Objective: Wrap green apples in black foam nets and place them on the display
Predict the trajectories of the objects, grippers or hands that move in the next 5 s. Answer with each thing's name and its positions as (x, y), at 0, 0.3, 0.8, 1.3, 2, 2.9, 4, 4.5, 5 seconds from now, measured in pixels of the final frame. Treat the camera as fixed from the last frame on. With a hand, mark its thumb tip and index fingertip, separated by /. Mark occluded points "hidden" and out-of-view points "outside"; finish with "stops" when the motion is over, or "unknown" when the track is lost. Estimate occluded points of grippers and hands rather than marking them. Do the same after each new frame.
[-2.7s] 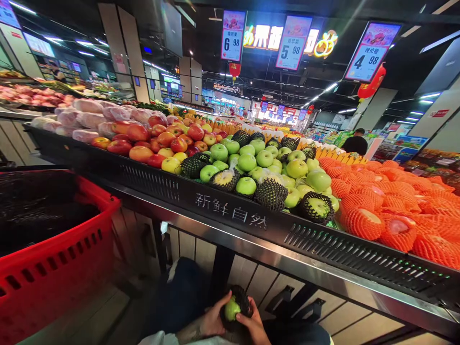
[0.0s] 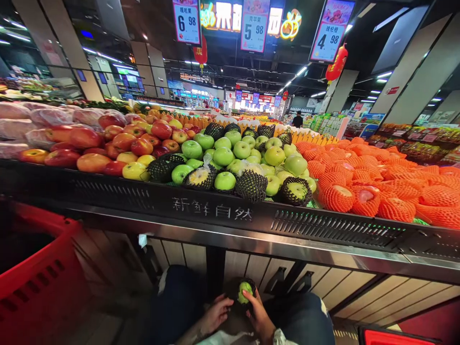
green apple: hidden (243, 294) (245, 295) (245, 295) (243, 296) (241, 298) (240, 299) (237, 300) (234, 305)
black foam net: hidden (237, 298) (237, 296) (238, 294) (236, 297) (237, 298) (235, 300) (232, 302) (229, 305)

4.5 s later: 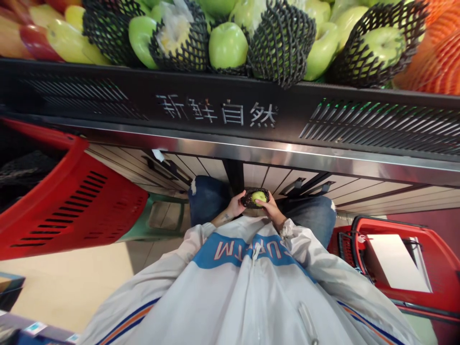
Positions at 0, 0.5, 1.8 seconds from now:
left hand: (247, 192)/(250, 192) (248, 192)/(250, 194) (261, 220)/(258, 189)

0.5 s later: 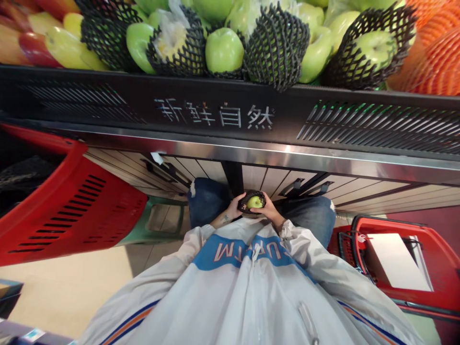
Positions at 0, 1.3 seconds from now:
left hand: (247, 193)/(250, 196) (261, 221)/(257, 191)
right hand: (252, 211)/(257, 193) (258, 202)/(255, 198)

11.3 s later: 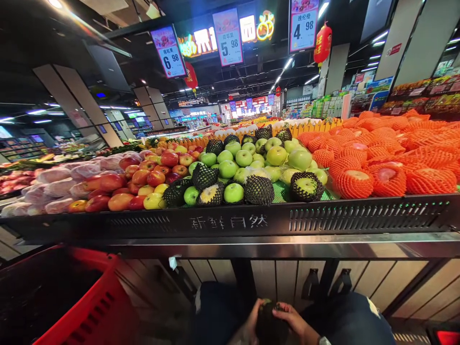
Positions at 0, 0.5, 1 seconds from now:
right hand: (274, 314)/(275, 312) (275, 304)/(276, 308) (276, 302)/(274, 310)

